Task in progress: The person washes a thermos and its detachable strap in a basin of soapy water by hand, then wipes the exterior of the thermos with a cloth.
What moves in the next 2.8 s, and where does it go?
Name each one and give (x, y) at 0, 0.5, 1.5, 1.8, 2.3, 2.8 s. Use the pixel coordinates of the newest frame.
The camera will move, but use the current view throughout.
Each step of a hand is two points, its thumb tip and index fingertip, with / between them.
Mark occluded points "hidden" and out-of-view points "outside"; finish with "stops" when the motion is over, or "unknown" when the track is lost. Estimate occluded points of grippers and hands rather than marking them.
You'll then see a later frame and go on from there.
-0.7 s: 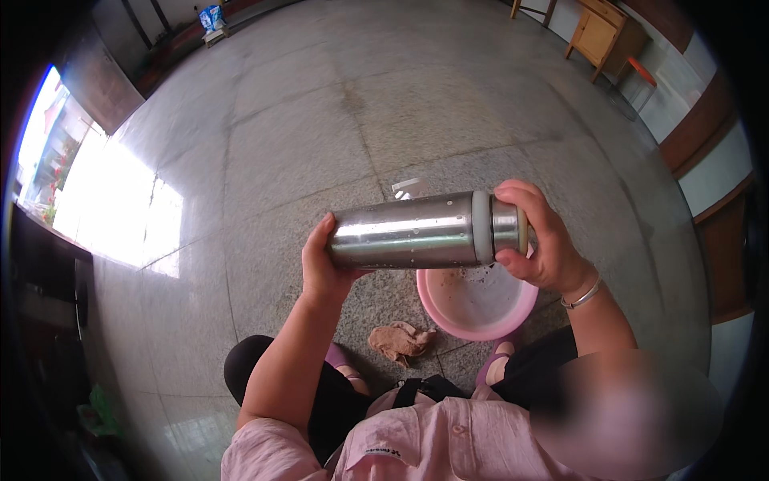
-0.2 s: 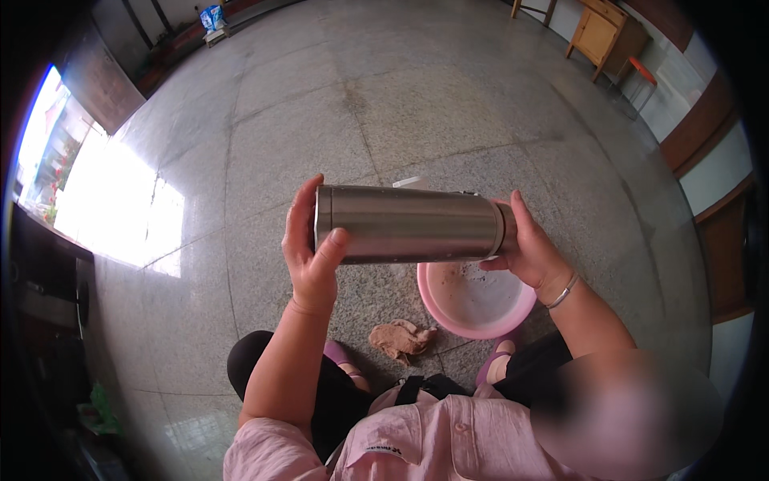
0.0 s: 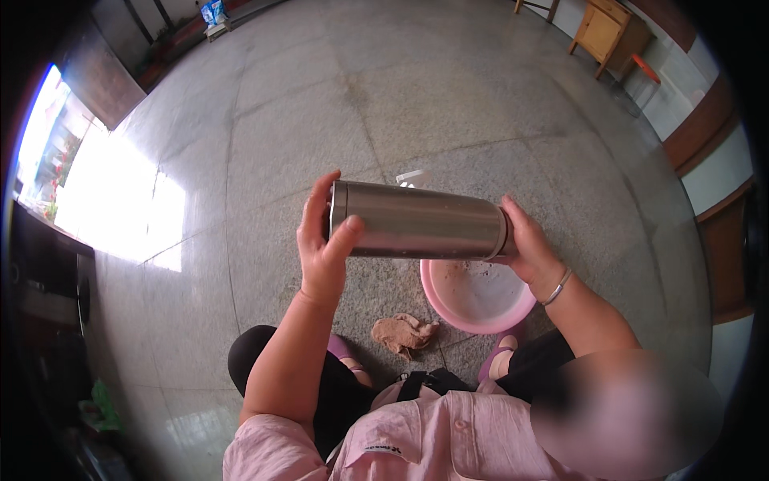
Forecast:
stainless steel thermos: (421, 222) (447, 232) (437, 207) (427, 215) (443, 217) (440, 220)
left hand: (356, 219)/(337, 176) (360, 217)/(385, 224) (328, 202)/(359, 197) (344, 212)/(335, 176) (345, 207)/(374, 210) (345, 205)/(371, 209)
right hand: (506, 199)/(483, 213) (511, 251)/(524, 192) (525, 224)/(526, 166) (526, 186)/(510, 193) (510, 229)/(526, 170) (514, 243)/(511, 183)

